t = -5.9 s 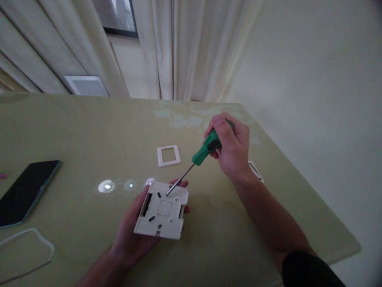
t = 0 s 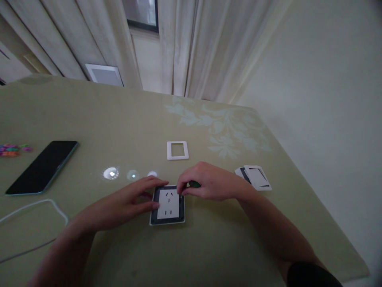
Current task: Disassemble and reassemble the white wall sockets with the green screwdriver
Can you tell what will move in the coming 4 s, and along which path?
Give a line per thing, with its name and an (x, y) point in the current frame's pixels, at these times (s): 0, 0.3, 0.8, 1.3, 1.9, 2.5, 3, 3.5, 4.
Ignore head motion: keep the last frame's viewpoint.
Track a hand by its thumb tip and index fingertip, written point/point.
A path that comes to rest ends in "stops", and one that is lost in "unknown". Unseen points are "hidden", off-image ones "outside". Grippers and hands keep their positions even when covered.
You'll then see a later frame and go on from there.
green-handled screwdriver: (195, 184) (193, 190) (228, 181) (190, 195) (232, 181) (226, 183) (228, 188) (227, 183) (229, 183)
white wall socket with box: (168, 205) (168, 206) (170, 206) (170, 205) (170, 204) (171, 204) (172, 203) (172, 205) (175, 207)
left hand: (159, 202)/(169, 185) (158, 200)/(169, 187) (160, 201)/(170, 189) (160, 202)/(170, 189) (161, 201)/(170, 188) (162, 202)/(170, 189) (165, 201)/(169, 191) (165, 202)/(169, 191) (173, 222)/(183, 178)
right hand: (181, 195)/(177, 198) (182, 199)/(179, 203) (184, 200)/(183, 206) (181, 204)/(182, 205) (183, 205)/(185, 203) (181, 205)/(180, 196) (182, 199)/(180, 194) (183, 206)/(182, 198) (186, 206)/(182, 196)

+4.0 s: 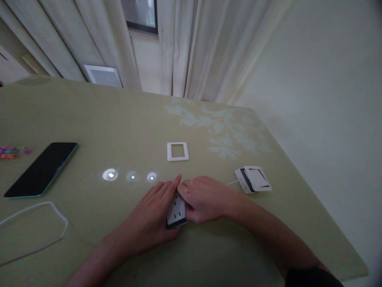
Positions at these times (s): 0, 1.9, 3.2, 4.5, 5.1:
green-handled screwdriver: (230, 183) (204, 180) (201, 187) (201, 200) (183, 183)
white wall socket with box: (176, 209) (185, 223) (175, 218) (161, 220) (165, 198)
left hand: (174, 224)/(184, 179) (175, 196)/(173, 198) (173, 191)/(169, 205) (166, 175)/(169, 188) (162, 174)/(167, 181)
right hand: (187, 207)/(183, 197) (180, 205)/(178, 191) (175, 214)/(171, 195) (177, 220)/(161, 196) (177, 190)/(171, 187)

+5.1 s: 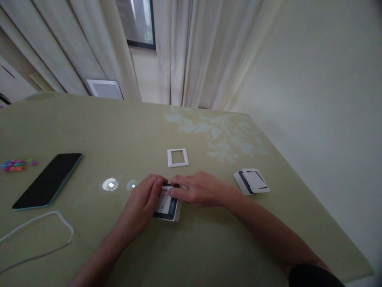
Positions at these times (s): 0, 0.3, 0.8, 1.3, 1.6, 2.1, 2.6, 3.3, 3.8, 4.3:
green-handled screwdriver: (184, 187) (198, 184) (261, 171) (258, 163) (249, 159) (247, 161) (246, 162) (246, 166) (217, 191) (198, 195)
white wall socket with box: (167, 203) (172, 211) (173, 216) (174, 214) (174, 214) (177, 213) (177, 211) (175, 213) stops
left hand: (163, 180)/(168, 186) (172, 188)/(170, 198) (183, 199)/(189, 204) (176, 203)/(184, 205) (177, 206)/(183, 207) (180, 211)/(185, 211) (181, 212)/(185, 213) (181, 210)/(179, 212) (183, 211)/(179, 211) (187, 215)/(183, 211)
right hand: (178, 195)/(173, 192) (184, 188)/(178, 185) (229, 171)/(228, 161) (227, 163)/(228, 155) (223, 160)/(222, 153) (220, 162)/(220, 155) (219, 164)/(218, 156) (218, 171)/(218, 161) (239, 165)/(241, 201) (222, 170)/(219, 204)

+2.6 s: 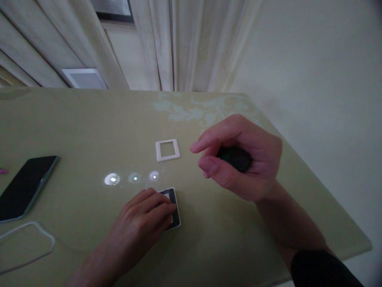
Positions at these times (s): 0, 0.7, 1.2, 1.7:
green-handled screwdriver: (233, 159) (233, 165) (191, 203) (167, 210)
left hand: (170, 210)/(176, 210) (172, 206)/(170, 209) (175, 207)/(171, 207) (178, 212)/(174, 207)
right hand: (196, 164)/(194, 152) (193, 174)/(193, 161) (219, 168)/(228, 209) (193, 177)/(201, 214)

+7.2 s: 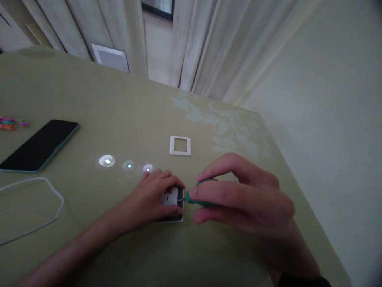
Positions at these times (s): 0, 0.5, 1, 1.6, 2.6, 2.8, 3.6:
green-handled screwdriver: (194, 196) (195, 208) (196, 215) (200, 209) (231, 197) (233, 199) (294, 173)
white wall socket with box: (169, 203) (169, 203) (169, 203) (171, 200) (170, 202) (170, 202) (214, 166)
white square cover frame: (180, 145) (180, 145) (180, 145) (180, 145) (198, 168) (207, 231) (246, 179)
left hand: (181, 208)/(182, 191) (182, 204)/(182, 191) (183, 205)/(180, 192) (182, 206)/(182, 189) (180, 167)/(181, 146) (164, 214)/(183, 184) (215, 177)/(216, 156)
right hand: (199, 225)/(195, 196) (200, 234)/(182, 195) (213, 218)/(178, 205) (194, 226)/(192, 204) (262, 184)/(252, 179) (264, 185)/(253, 180) (324, 183)/(308, 185)

